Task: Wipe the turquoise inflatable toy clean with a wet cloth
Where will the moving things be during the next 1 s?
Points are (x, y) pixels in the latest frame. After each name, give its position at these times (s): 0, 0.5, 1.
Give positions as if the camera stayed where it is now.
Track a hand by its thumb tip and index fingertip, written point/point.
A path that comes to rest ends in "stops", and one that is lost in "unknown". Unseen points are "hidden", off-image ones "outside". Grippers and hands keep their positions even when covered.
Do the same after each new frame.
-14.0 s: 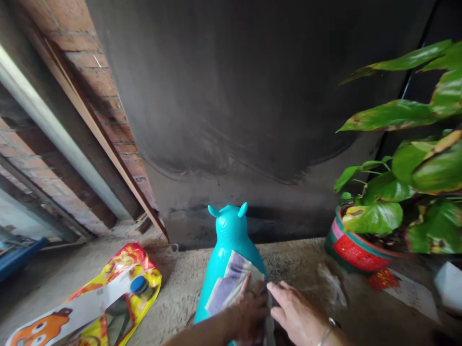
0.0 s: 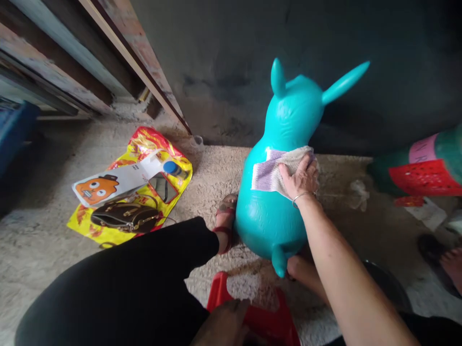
white and purple striped cloth: (283, 171) (277, 198) (267, 212)
right hand: (281, 168)/(306, 157) (270, 192)/(292, 179) (269, 222)/(276, 201)

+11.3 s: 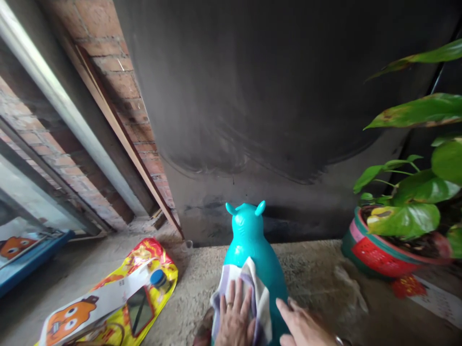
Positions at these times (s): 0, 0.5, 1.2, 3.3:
white and purple striped cloth: (242, 298) (247, 280) (247, 296) (249, 302)
left hand: (253, 317)/(250, 287) (257, 296)/(253, 271) (254, 312)/(249, 282) (247, 322)/(249, 291)
right hand: (292, 342)/(277, 300) (283, 335)/(270, 296) (294, 342)/(282, 308) (249, 310)/(252, 293)

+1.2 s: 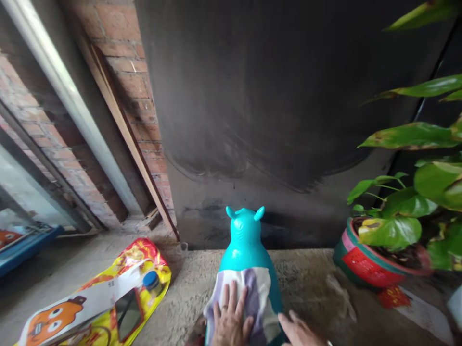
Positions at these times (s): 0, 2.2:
left hand: (248, 316)/(245, 286) (241, 327)/(244, 295)
right hand: (287, 345)/(276, 313) (243, 314)/(247, 298)

